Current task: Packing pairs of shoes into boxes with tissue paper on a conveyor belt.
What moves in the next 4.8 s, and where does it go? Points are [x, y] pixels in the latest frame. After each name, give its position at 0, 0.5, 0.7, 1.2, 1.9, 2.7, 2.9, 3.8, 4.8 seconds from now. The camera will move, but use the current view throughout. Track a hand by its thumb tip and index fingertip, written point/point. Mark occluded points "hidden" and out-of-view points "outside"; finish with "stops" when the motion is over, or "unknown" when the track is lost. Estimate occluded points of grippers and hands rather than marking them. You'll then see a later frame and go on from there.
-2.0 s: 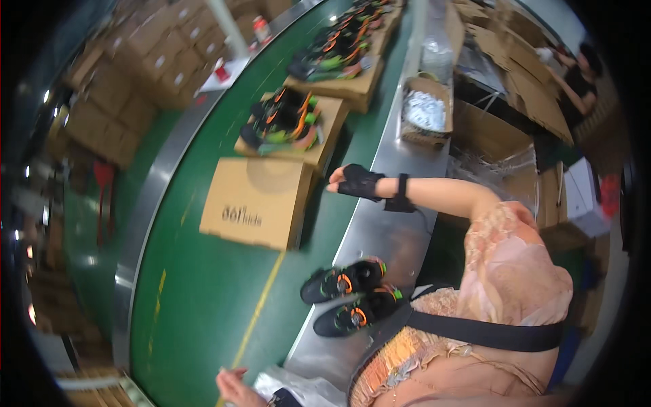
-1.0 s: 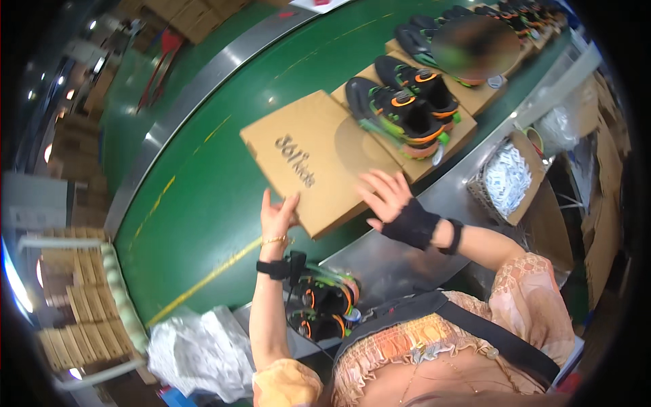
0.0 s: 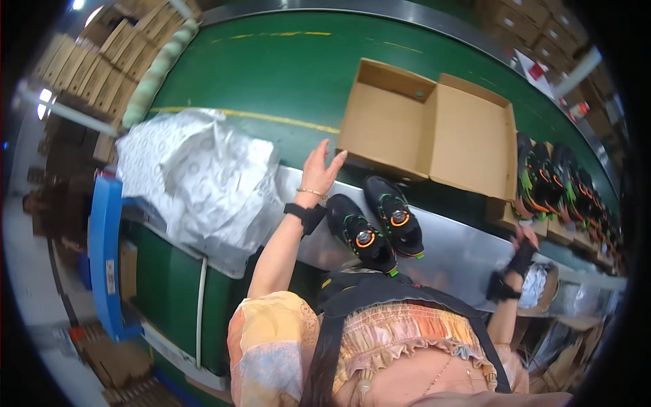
black sneaker with green and orange trim: [361, 235] [361, 235] [361, 235] [361, 235] [361, 235] [361, 235] [361, 235] [363, 233] [440, 112]
white patterned tissue sheet: [203, 173] [188, 157] [183, 161] [220, 124] [293, 115] [442, 117] [436, 133] [441, 117] [390, 108]
white patterned tissue sheet: hidden hidden hidden [227, 151] [287, 88] [229, 96] [214, 94] [379, 20] [379, 20]
left hand: [336, 155]/[326, 149] [219, 192]/[217, 195] [187, 187]/[191, 193] [219, 139]/[228, 131] [311, 96]/[316, 102] [181, 166]/[179, 168] [163, 186]/[160, 187] [299, 116]/[296, 122] [281, 99]/[284, 104]
right hand: [526, 232]/[525, 228] [536, 280]/[536, 280] [540, 283]/[541, 283] [510, 172]/[506, 170] [376, 127]/[373, 129] [583, 175]/[583, 179] [590, 192]/[598, 192] [369, 274]/[377, 275] [441, 146]/[452, 139]

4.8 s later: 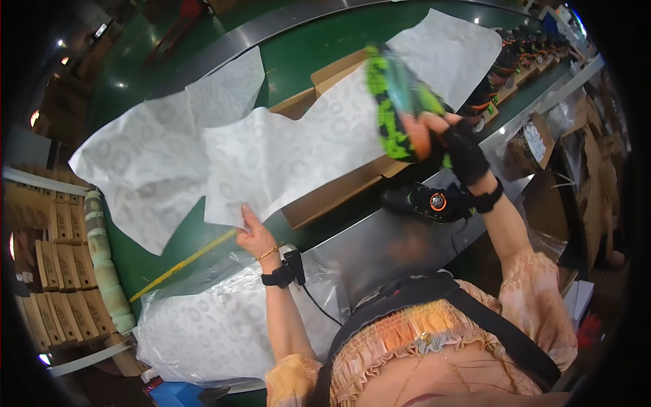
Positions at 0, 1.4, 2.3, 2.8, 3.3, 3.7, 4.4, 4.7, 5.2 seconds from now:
361° kids cardboard shoe box: [344, 181] [344, 181] [344, 181] [344, 181] [344, 181] [309, 140] [316, 122] [299, 163] [310, 163]
black sneaker with green and orange trim: [405, 107] [300, 183] [295, 242] stops
black sneaker with green and orange trim: [427, 202] [427, 202] [436, 202] [342, 246] [159, 286] [316, 188] hidden hidden hidden
white patterned tissue sheet: [336, 132] [329, 129] [308, 144] [308, 144] [308, 144] [308, 144] [284, 146] [205, 310] [205, 310]
left hand: [246, 209]/[250, 210] [271, 218]/[263, 209] [270, 177]/[266, 165] [301, 219]/[291, 205] [153, 299]/[160, 272] [295, 169]/[303, 169] [282, 162]/[286, 164] [233, 213]/[245, 215] [296, 197]/[300, 208]
right hand: [425, 132]/[424, 119] [294, 210]/[297, 204] [437, 224]/[442, 215] [367, 255]/[365, 240] [341, 271]/[333, 254] [373, 185]/[375, 184] [375, 175]/[374, 156] [373, 183]/[353, 168] [381, 183]/[357, 175]

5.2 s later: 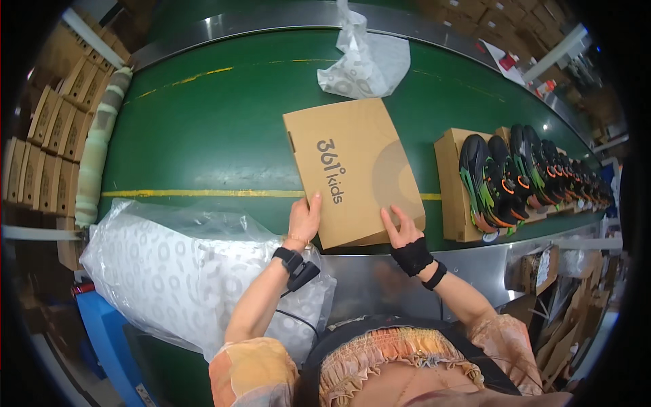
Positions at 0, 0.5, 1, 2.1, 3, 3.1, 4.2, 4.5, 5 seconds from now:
361° kids cardboard shoe box: [353, 173] [379, 171] [217, 201] [213, 319] [205, 302] [205, 302] [216, 301] [226, 341] [232, 315]
white patterned tissue sheet: [364, 63] [364, 63] [364, 63] [385, 231] [337, 367] stops
left hand: [319, 193]/[314, 204] [354, 175]/[332, 162] [152, 290]/[162, 262] [199, 364]/[206, 350] [256, 358]/[230, 349] [261, 356]/[234, 345] [242, 364]/[225, 350] [210, 398]/[219, 359] [234, 369]/[233, 354]
right hand: [400, 228]/[386, 209] [431, 237]/[424, 215] [416, 141]/[423, 114] [419, 283]/[419, 281] [251, 305]/[251, 281] [253, 307]/[255, 281] [279, 230]/[268, 210] [326, 335]/[287, 345] [310, 356]/[294, 360]

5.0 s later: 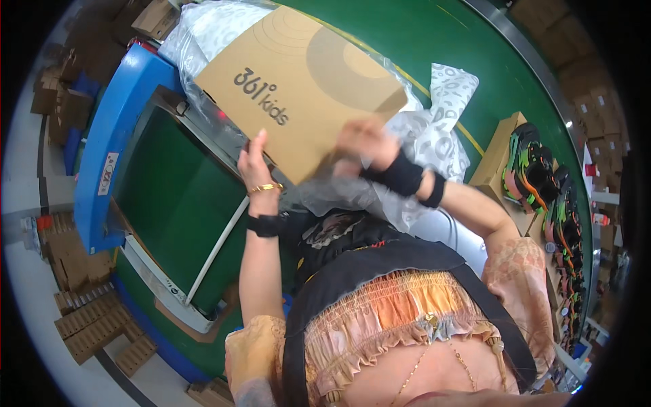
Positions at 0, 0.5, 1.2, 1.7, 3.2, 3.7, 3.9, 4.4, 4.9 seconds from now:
361° kids cardboard shoe box: [300, 94] [259, 85] hidden hidden hidden hidden hidden hidden hidden
white patterned tissue sheet: [427, 142] [427, 142] [401, 140] [424, 67] [470, 97] [470, 97] [470, 97] [513, 125] [584, 197]
361° kids cardboard shoe box: [509, 168] [509, 168] [509, 168] [509, 168] [501, 153] [500, 153] [501, 156] [517, 169] [517, 169]
361° kids cardboard shoe box: hidden hidden [538, 219] [538, 219] [537, 256] [526, 261] [512, 281] [501, 287] [511, 291]
black sneaker with green and orange trim: [559, 210] [559, 210] [559, 210] [559, 210] [557, 236] [537, 243] [523, 268] [511, 276] [513, 282]
black sneaker with green and orange trim: [571, 222] [571, 222] [571, 222] [571, 222] [563, 258] [552, 254] [540, 277] [530, 277] [530, 275]
left hand: [258, 133]/[263, 129] [191, 122]/[210, 109] [378, 128]/[371, 97] [392, 109]/[386, 84] [467, 120]/[462, 115] [467, 124]/[461, 118] [470, 124]/[461, 122] [514, 131]/[511, 118] [554, 243]/[571, 225]
right hand: [345, 158]/[338, 139] [382, 72]/[383, 62] [399, 184]/[405, 176] [501, 234]/[503, 227] [536, 286]/[531, 284] [517, 300]/[517, 294] [502, 324]/[500, 319] [501, 328]/[499, 325] [512, 328]/[511, 325]

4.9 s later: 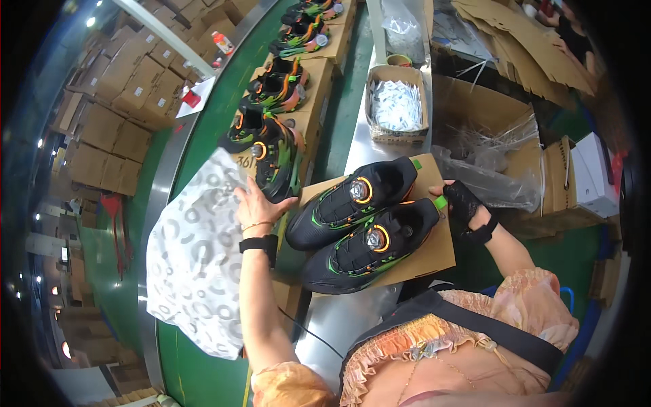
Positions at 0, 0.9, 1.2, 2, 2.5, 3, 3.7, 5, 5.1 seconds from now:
white patterned tissue sheet: [198, 254] [272, 242] [290, 227] [314, 153] [180, 372] outside [226, 391] outside outside
361° kids cardboard shoe box: [283, 300] [283, 300] [283, 300] [283, 300] [283, 300] [283, 300] [245, 289] [230, 303] [209, 319]
black sneaker with green and orange trim: [231, 337] [231, 337] [231, 337] [231, 337] [231, 337] [231, 337] [363, 337] [369, 324] [369, 324]
black sneaker with green and orange trim: [238, 308] [238, 308] [238, 308] [238, 308] [238, 308] [238, 308] [336, 303] [290, 358] [290, 358]
361° kids cardboard shoe box: [384, 226] [391, 189] [397, 161] [410, 91] stops
black sneaker with green and orange trim: [371, 247] [377, 203] [385, 166] [406, 66] stops
black sneaker with green and orange trim: [351, 203] [374, 157] [382, 123] [407, 40] stops
black sneaker with green and orange trim: [275, 161] [259, 170] stops
small carton of desiccant packets: [397, 105] [393, 101] [457, 57] [447, 163] [400, 168] [361, 224] stops
left hand: [289, 199]/[250, 184] [374, 242]/[373, 247] [397, 204]/[393, 201] [334, 114]/[330, 112] unknown
right hand: [434, 188]/[429, 187] [416, 105]/[424, 110] [502, 71]/[499, 71] [493, 153]/[486, 147] [407, 131]/[407, 121] [239, 350]/[236, 339] [388, 308]/[380, 302] [271, 197]/[260, 181] [265, 204]/[258, 184]

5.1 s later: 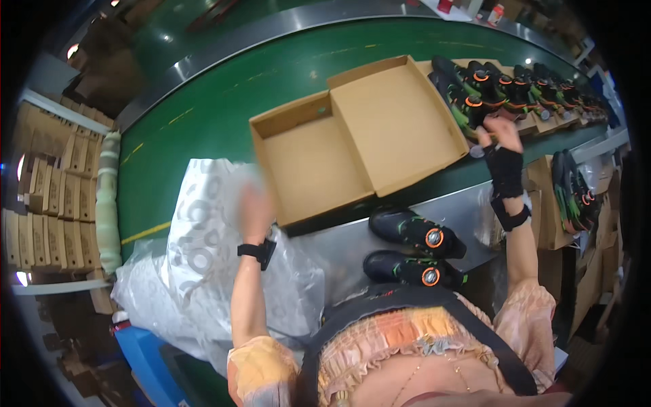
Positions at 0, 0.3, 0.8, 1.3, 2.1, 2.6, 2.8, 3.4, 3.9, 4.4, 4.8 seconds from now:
white patterned tissue sheet: [212, 229] [244, 209] [305, 184] [264, 147] [308, 153] [334, 121] [342, 119] [328, 115] [328, 115] [328, 115] hidden
361° kids cardboard shoe box: [351, 144] [351, 144] [351, 144] [351, 144] [351, 144] [351, 144] [351, 144] [351, 144] [351, 144] [342, 101] [317, 159]
black sneaker with green and orange trim: [413, 271] [413, 271] [413, 271] [413, 271] [349, 253] hidden hidden hidden hidden hidden hidden
black sneaker with green and orange trim: [417, 233] [417, 233] [417, 233] [417, 233] [417, 233] [417, 233] [417, 233] [389, 219] [322, 177] [310, 135] hidden
left hand: [263, 191]/[251, 185] [338, 186]/[333, 177] [270, 230]/[268, 181] [261, 210]/[257, 207] [189, 207]/[192, 208] [277, 151]/[286, 146] [317, 180]/[304, 160] [385, 249]/[376, 196] [331, 222]/[321, 183] [307, 146]/[317, 154] [254, 184]/[264, 181]
right hand: [474, 137]/[481, 124] [333, 184]/[322, 102] [422, 97]/[401, 85] [464, 90]/[443, 76] [389, 266]/[393, 254] [295, 191]/[293, 172] [389, 211]/[395, 195] [407, 237]/[417, 227] [389, 168]/[390, 151] [368, 161]/[368, 153] [351, 194]/[337, 181]

